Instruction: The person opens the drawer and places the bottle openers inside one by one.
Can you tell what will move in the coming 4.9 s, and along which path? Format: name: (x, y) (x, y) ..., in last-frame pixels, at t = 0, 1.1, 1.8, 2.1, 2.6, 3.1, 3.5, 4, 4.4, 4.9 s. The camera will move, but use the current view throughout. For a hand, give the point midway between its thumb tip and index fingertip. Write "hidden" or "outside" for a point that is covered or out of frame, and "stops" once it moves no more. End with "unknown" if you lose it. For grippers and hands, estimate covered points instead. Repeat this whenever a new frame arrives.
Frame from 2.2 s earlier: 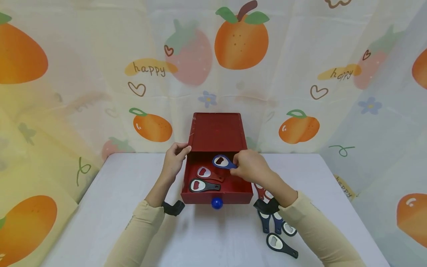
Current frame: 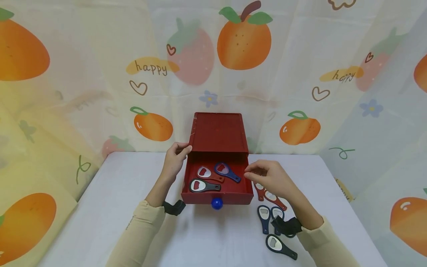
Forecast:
red top drawer with blue knob: (217, 187) (217, 187) (217, 187) (216, 185) (217, 177) (217, 166) (218, 159) stops
right hand: (241, 174) (235, 205) (213, 209) (212, 205) (213, 192) (213, 175) (213, 165) stops

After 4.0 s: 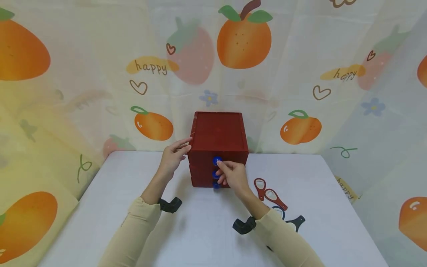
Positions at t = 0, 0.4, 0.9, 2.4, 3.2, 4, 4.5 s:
red middle drawer with blue knob: (214, 173) (214, 173) (214, 173) (217, 172) (217, 183) (218, 197) (217, 200)
right hand: (213, 164) (213, 163) (214, 163) (213, 177) (213, 194) (213, 213) (213, 218)

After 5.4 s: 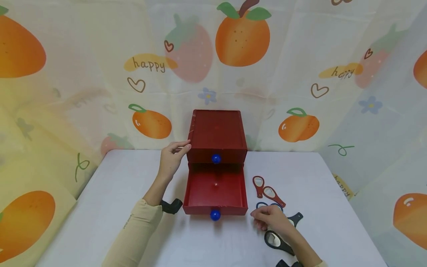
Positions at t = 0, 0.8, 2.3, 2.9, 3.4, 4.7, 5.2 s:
red bottle opener: (273, 195) (272, 195) (275, 195) (276, 193) (277, 188) (273, 176) (264, 174)
right hand: (247, 214) (274, 201) (277, 203) (278, 201) (279, 196) (275, 186) (268, 184)

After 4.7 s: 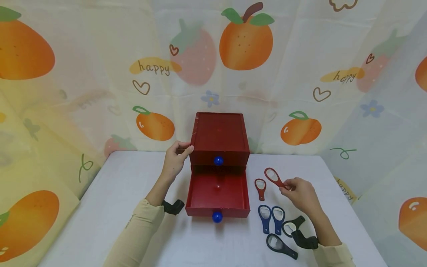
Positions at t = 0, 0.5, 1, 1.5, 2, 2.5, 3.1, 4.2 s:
red bottle opener: (276, 179) (266, 177) (256, 175) (234, 177) (217, 182) (208, 189) (205, 197) (205, 200)
right hand: (277, 188) (270, 186) (260, 185) (239, 185) (222, 187) (212, 193) (211, 200) (214, 185)

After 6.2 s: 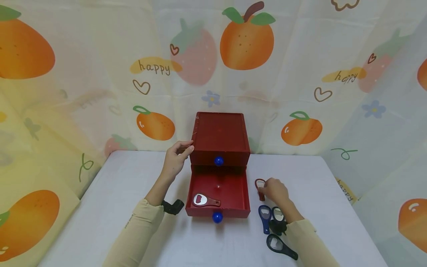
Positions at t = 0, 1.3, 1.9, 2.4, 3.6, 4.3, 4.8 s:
red bottle opener: (260, 188) (258, 188) (259, 186) (267, 172) (231, 169) (211, 178) (207, 185)
right hand: (256, 192) (259, 195) (260, 193) (267, 181) (237, 179) (214, 185) (211, 191)

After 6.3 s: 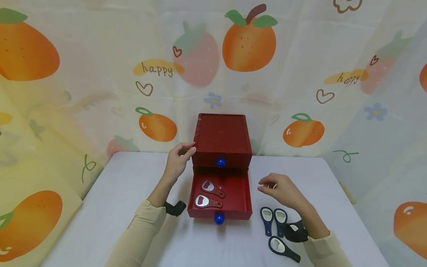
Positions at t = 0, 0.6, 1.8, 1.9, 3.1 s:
right hand: (255, 187) (285, 207) (299, 233) stops

